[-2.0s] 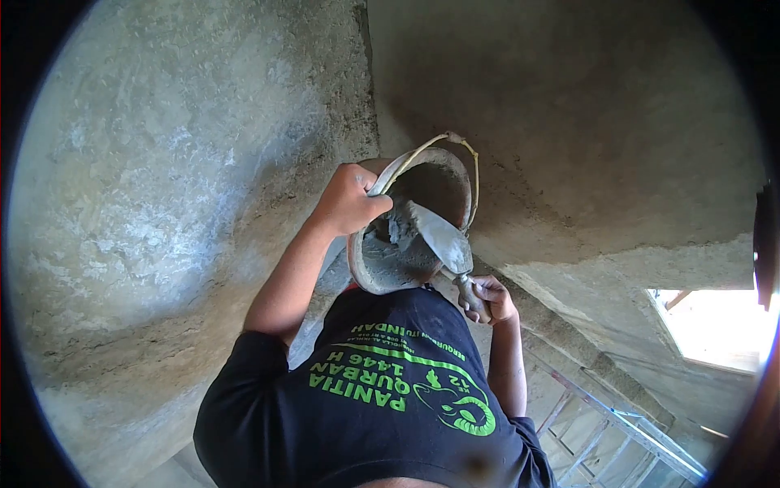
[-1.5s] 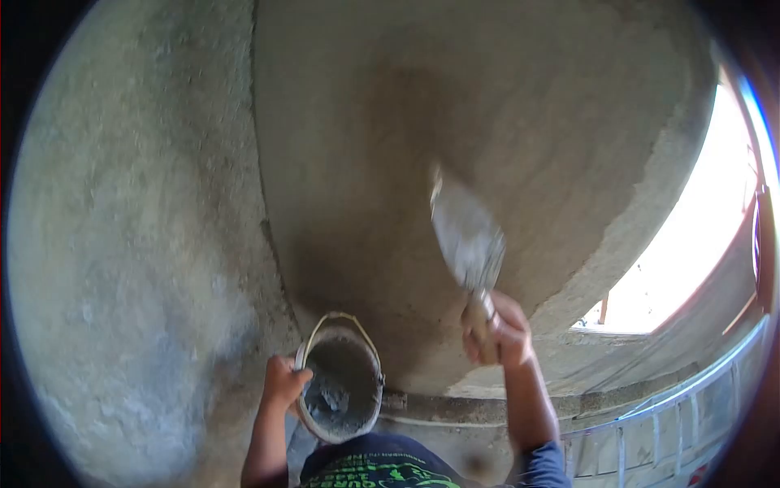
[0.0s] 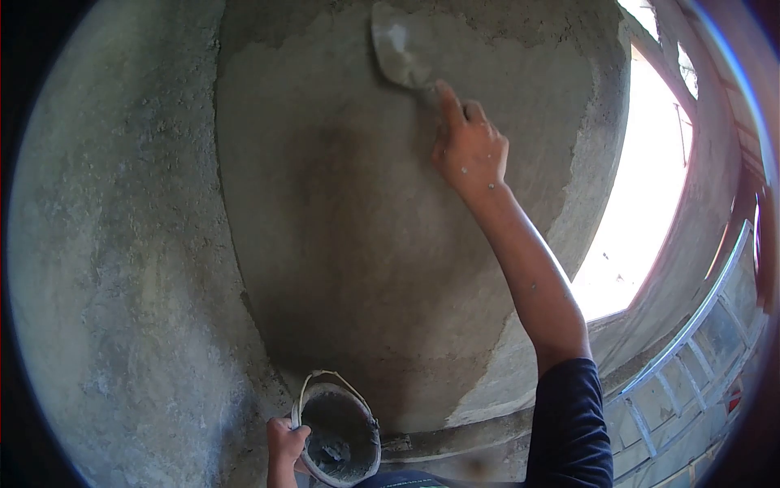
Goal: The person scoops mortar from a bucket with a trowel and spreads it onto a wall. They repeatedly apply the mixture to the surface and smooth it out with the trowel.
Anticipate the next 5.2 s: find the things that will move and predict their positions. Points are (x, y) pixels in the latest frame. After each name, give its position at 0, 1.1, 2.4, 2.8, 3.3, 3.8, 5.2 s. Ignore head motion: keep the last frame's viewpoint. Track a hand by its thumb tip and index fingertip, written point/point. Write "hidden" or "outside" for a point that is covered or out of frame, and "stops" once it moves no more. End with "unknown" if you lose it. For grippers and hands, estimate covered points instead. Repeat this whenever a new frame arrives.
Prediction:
metal trowel with wooden handle: (406, 59) (388, 83) (412, 59) (385, 100) (439, 155) (376, 123) (454, 58)
right hand: (445, 135)/(440, 92) (439, 156)/(419, 114) (439, 109)/(440, 88) (424, 161)/(424, 128) (482, 205)/(481, 175) (428, 163)/(426, 136) (462, 121)/(469, 96)

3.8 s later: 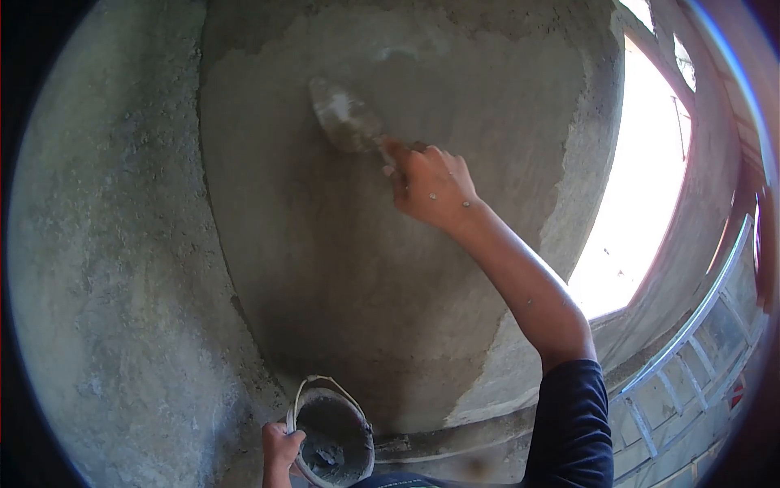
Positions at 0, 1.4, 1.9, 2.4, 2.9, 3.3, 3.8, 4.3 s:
gray mortar bucket: (330, 438) (334, 434) (331, 435) (317, 435) (305, 439) (306, 438) (308, 441) (318, 441)
metal trowel with wooden handle: (351, 124) (431, 53) (290, 116) (259, 90) (365, 61) (430, 72) (349, 71) (301, 129)
left hand: (300, 435)/(296, 441) (302, 430)/(296, 437) (300, 432)/(293, 440) (287, 432)/(281, 439) (278, 433)/(269, 440) (276, 433)/(266, 439) (276, 438)/(268, 444) (286, 438)/(281, 443)
right hand: (405, 164)/(404, 135) (441, 118)/(448, 92) (329, 168)/(327, 139) (282, 144)/(289, 117) (350, 115)/(368, 99) (398, 123)/(430, 103) (336, 149)/(360, 112) (341, 196)/(333, 151)

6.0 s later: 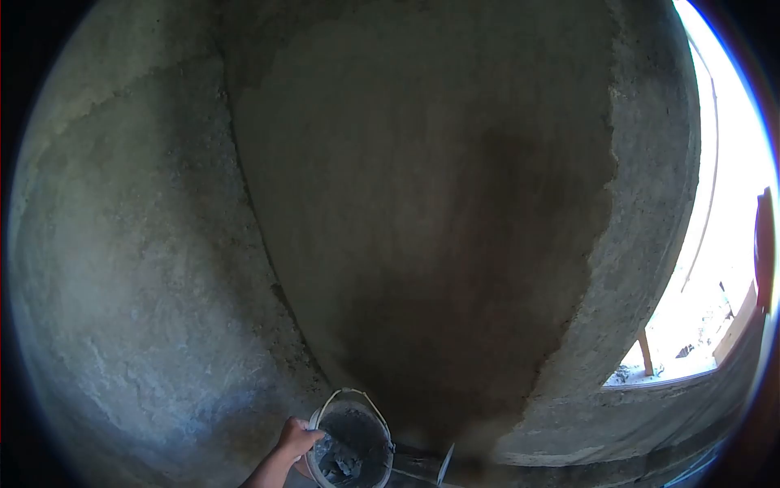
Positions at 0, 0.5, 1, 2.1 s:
gray mortar bucket: (349, 445) (336, 463) outside outside
metal trowel with wooden handle: (445, 467) (469, 412) (405, 467) (460, 478)
left hand: (321, 436)/(318, 438) (298, 454)/(299, 457) outside outside
right hand: outside/(444, 487) (485, 451)/(452, 447) outside (489, 486)/(485, 477)

